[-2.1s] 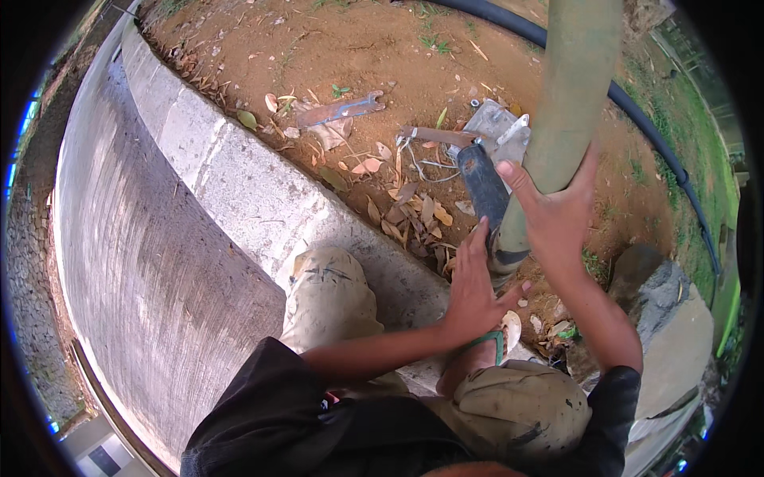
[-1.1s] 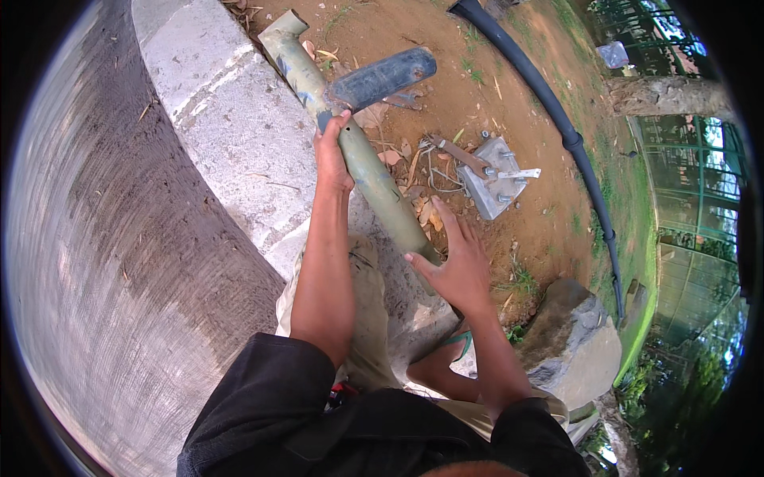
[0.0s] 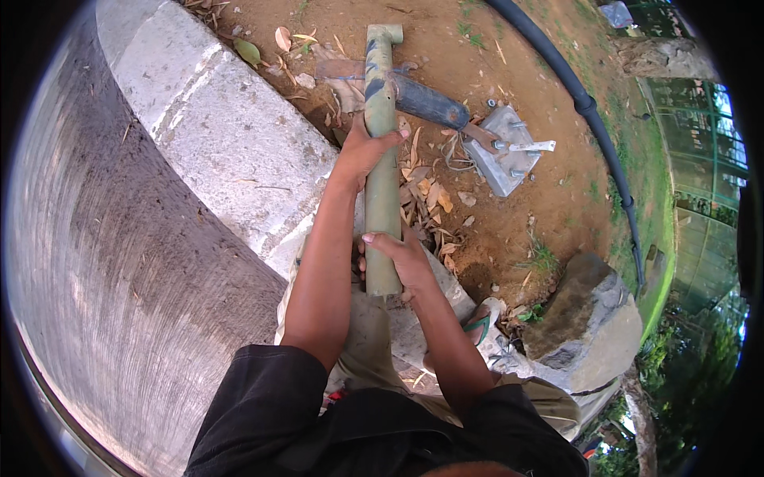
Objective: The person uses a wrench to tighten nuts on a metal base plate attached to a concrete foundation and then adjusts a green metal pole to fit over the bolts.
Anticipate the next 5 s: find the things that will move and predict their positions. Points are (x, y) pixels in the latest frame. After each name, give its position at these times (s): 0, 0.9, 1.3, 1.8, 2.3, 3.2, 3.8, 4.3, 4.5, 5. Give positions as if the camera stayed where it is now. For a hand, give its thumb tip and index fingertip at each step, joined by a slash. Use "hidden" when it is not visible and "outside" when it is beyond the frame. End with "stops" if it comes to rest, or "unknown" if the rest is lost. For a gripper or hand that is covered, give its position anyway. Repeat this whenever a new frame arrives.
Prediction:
green T-shaped metal pipe with dark branch: (381, 125) (401, 150) (391, 142) (389, 139) (393, 137) (398, 129) (400, 130) stops
left hand: (405, 134)/(380, 118) (420, 148)/(409, 146) (408, 145)/(394, 139) (406, 142)/(393, 135) (413, 142)/(396, 132) (417, 130)/(402, 124) (420, 130)/(404, 121) (424, 131)/(407, 120) stops
right hand: (365, 237)/(371, 221) (403, 277)/(408, 244) (487, 148)/(471, 145) (474, 138)/(475, 134) (480, 140)/(477, 135) stops

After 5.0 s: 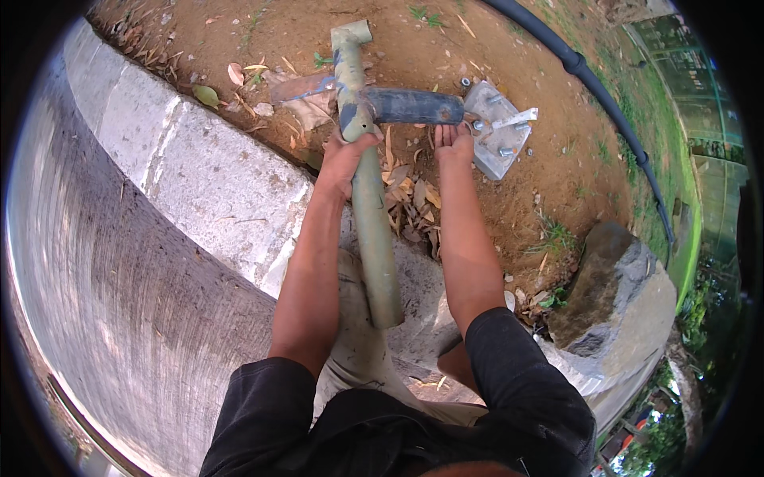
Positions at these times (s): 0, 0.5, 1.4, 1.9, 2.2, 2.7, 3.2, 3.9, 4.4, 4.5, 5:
green T-shaped metal pipe with dark branch: (359, 136) (362, 145) (370, 153) (412, 214) (461, 236) (501, 228) (509, 236) (529, 239) (499, 243) (476, 245) (407, 208)
rusty wrench with string tied on: (470, 118) (470, 122) (481, 125) (486, 139) (494, 141) (516, 147) (510, 142) (466, 137) (488, 142) (494, 145) (490, 157)
left hand: (380, 135)/(363, 125) (380, 142)/(365, 134) (355, 7)/(330, 22) (327, 75)/(301, 96) (350, 145)/(315, 158) (388, 157)/(381, 162) (388, 206)/(382, 206) (482, 259)/(472, 260) (389, 214)/(385, 213) (360, 176)/(358, 179) (417, 187)/(398, 184)
right hand: (464, 123)/(458, 118) (364, 276)/(391, 230) (404, 306)/(410, 255) (489, 315)/(492, 273) (550, 284)/(553, 259) (582, 262)/(583, 240) (590, 242)/(590, 221) (583, 182)/(583, 167) (584, 249)/(585, 234) (566, 281)/(568, 262) (468, 338)/(478, 297)

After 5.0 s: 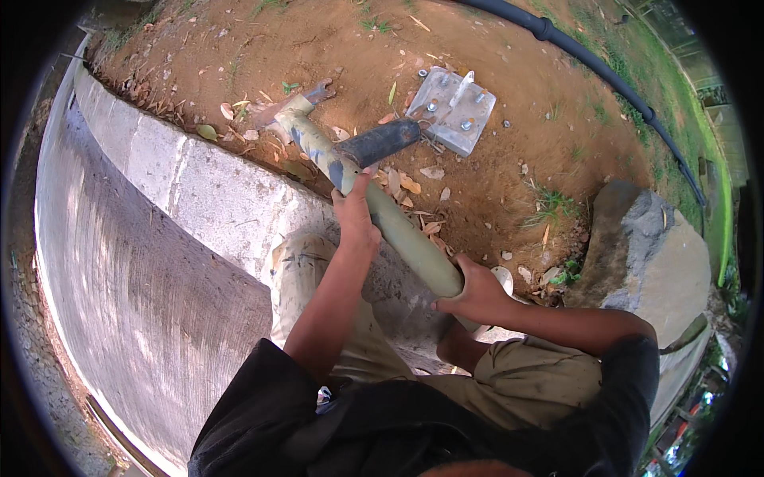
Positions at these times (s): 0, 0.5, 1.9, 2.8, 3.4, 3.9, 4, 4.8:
green T-shaped metal pipe with dark branch: (356, 187) (309, 148) (310, 143) (331, 178) (341, 185) (303, 141) (300, 133) (285, 108)
rusty wrench with string tied on: (426, 126) (387, 109) (379, 104) (387, 107) (401, 104) (422, 105) (420, 104) (415, 103)
left hand: (362, 168)/(355, 171) (321, 136)/(323, 138) (321, 133)/(315, 128) (343, 172)/(348, 177) (352, 175)/(360, 180) (312, 138)/(320, 140) (306, 127)/(316, 132) (292, 95)/(304, 104)
right hand: (436, 309)/(449, 267) (330, 278)/(353, 248) (333, 273)/(354, 243) (401, 307)/(411, 267) (440, 120)/(432, 134) (422, 105)/(413, 102) (421, 105)/(414, 101) (416, 103)/(405, 101)

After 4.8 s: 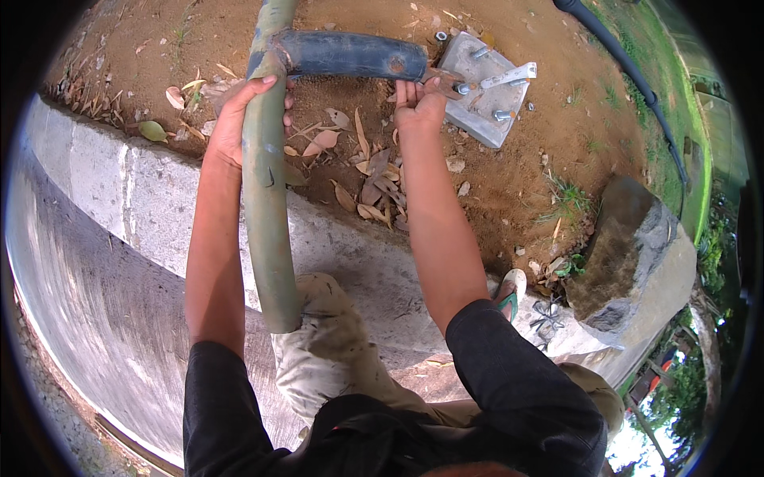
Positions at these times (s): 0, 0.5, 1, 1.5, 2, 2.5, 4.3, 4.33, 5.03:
green T-shaped metal pipe with dark branch: (264, 95) (279, 105) (301, 116) (306, 121) (298, 128) (310, 124) (492, 248) (495, 246) (539, 232)
rusty wrench with string tied on: (444, 82) (446, 85) (455, 86) (459, 88) (458, 90) (463, 88) (481, 115) (479, 115) (461, 105)
left hand: (273, 76)/(292, 85) (287, 90)/(300, 96) (312, 107)/(321, 116) (309, 98)/(291, 104) outside outside (327, 215)/(325, 209) (331, 222)/(330, 217) (428, 234)/(429, 240)
right hand: (438, 77)/(424, 73) (443, 80)/(429, 79) (443, 85)/(431, 83) (341, 298)/(350, 243) (354, 313)/(354, 264) (378, 321)/(372, 263) (586, 247)/(591, 225) (590, 240)/(593, 217) (580, 177)/(583, 181)

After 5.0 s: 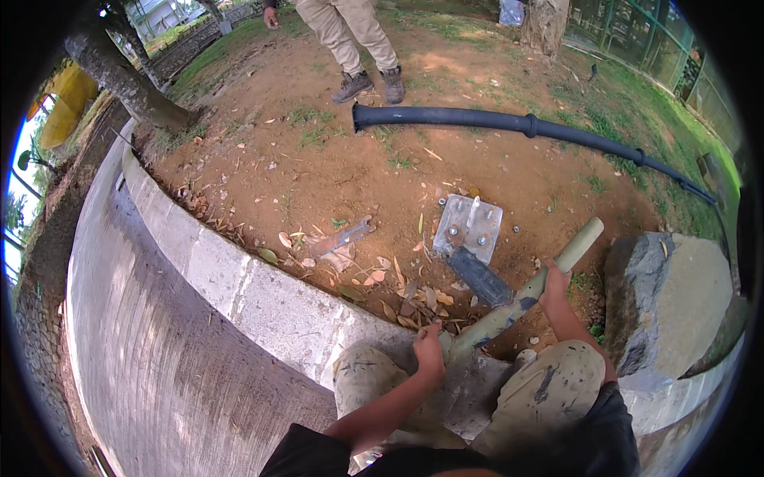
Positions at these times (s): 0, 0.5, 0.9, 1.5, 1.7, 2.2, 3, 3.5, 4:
green T-shaped metal pipe with dark branch: (521, 305) (513, 299) (525, 298) (549, 267) (545, 268) (541, 270) (485, 352) (434, 322) (457, 276)
rusty wrench with string tied on: (455, 242) (449, 235) (463, 238) (470, 228) (464, 231) (461, 235) (446, 256) (430, 233) (415, 232)
left hand: (434, 320)/(437, 326) (435, 308)/(445, 319) (420, 328)/(435, 336) (487, 326)/(498, 332) (493, 326)/(501, 333) (481, 330)/(487, 338) (435, 336)/(443, 350) (382, 290)/(388, 309) (404, 264)/(403, 273)
right hand: (543, 254)/(553, 258) (543, 254)/(547, 257) (542, 255)/(551, 258) (549, 223)/(554, 226) (544, 228)/(547, 233) (540, 238)/(541, 244) (533, 294)/(523, 303) (517, 284)/(500, 300) (495, 259)/(490, 275)

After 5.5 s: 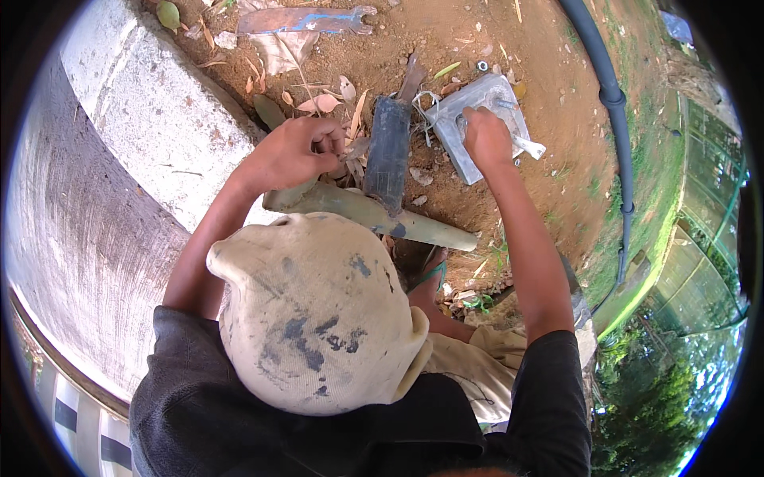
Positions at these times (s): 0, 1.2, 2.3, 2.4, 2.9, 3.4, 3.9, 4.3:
green T-shaped metal pipe with dark branch: (380, 216) (382, 255) (436, 293) (492, 277) (579, 211) (567, 220) (602, 266) (602, 266)
rusty wrench with string tied on: (411, 81) (411, 81) (411, 81) (411, 81) (422, 91) (446, 147) (675, 301) (683, 328)
left hand: (324, 159)/(331, 151) (312, 156)/(299, 141) (342, 48)/(337, 42) (330, 54)/(327, 44) (354, 88)/(349, 63) (360, 105)/(354, 109) (517, 96)/(485, 54) (654, 262)/(654, 200)
right hand: (472, 123)/(471, 123) (430, 150)/(440, 150) (436, 169)/(481, 145) (526, 169)/(552, 153) (612, 181)/(617, 179) (559, 178)/(568, 169) (618, 129)/(614, 102) (686, 208)/(680, 180)

